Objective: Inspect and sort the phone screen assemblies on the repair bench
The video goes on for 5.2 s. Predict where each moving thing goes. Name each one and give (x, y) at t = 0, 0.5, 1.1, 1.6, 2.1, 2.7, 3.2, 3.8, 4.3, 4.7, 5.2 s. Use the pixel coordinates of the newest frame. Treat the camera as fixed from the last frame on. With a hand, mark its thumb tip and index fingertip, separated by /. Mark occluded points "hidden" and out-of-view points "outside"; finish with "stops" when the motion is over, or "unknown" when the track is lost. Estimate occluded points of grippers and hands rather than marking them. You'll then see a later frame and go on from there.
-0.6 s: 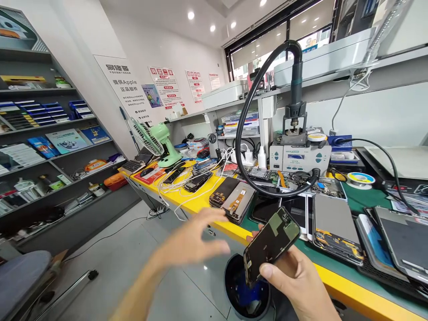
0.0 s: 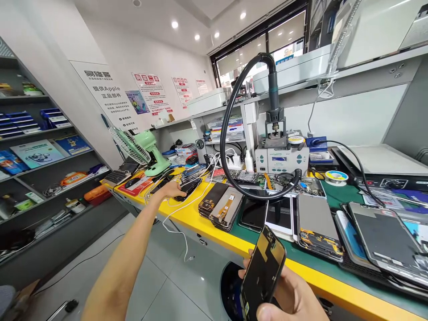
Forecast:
black phone screen assembly with gold-patched back: hidden hidden (258, 290) (234, 272) (230, 256) (233, 251) (233, 254) (252, 250) hidden hidden hidden
cracked black phone screen assembly: (189, 187) (184, 192) (173, 200) (200, 251) (229, 268) (236, 268) (237, 272) (249, 259) (259, 273) (266, 273) (269, 306)
glossy black phone screen assembly: hidden hidden hidden (188, 190) (188, 190) (188, 190) (188, 190) (188, 190) (188, 190) (185, 192) (181, 196)

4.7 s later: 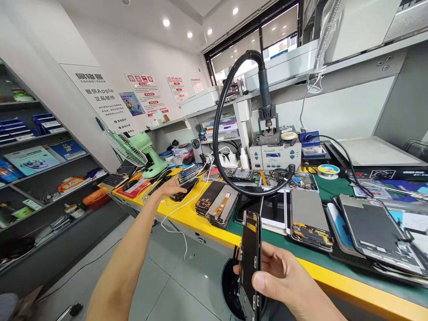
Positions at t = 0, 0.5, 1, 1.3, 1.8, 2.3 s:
cracked black phone screen assembly: (250, 266) (253, 286) (255, 306) (270, 319) outside outside
glossy black phone screen assembly: (181, 193) (176, 197) (183, 222) (192, 226) (205, 239) (211, 253)
right hand: (252, 276)/(238, 255) (260, 291)/(241, 274) (265, 307)/(242, 294) (282, 313)/(251, 297) outside/(267, 311) outside

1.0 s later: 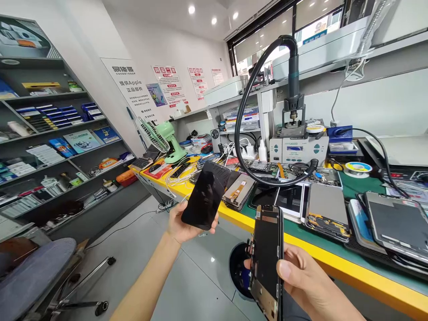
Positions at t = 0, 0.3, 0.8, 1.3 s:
cracked black phone screen assembly: (267, 261) (279, 271) (300, 292) (305, 289)
glossy black phone screen assembly: (206, 195) (214, 199) (226, 209) (231, 219)
left hand: (187, 202)/(213, 202) (196, 206)/(223, 205) (209, 223)/(237, 215) (212, 241)/(249, 229)
right hand: (276, 260)/(255, 254) (291, 266)/(263, 257) (319, 295)/(276, 268) outside/(281, 280)

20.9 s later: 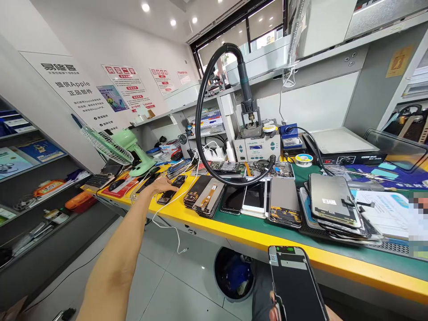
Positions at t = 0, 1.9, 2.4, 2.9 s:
black phone screen assembly: hidden (155, 189) (180, 212) (217, 246)

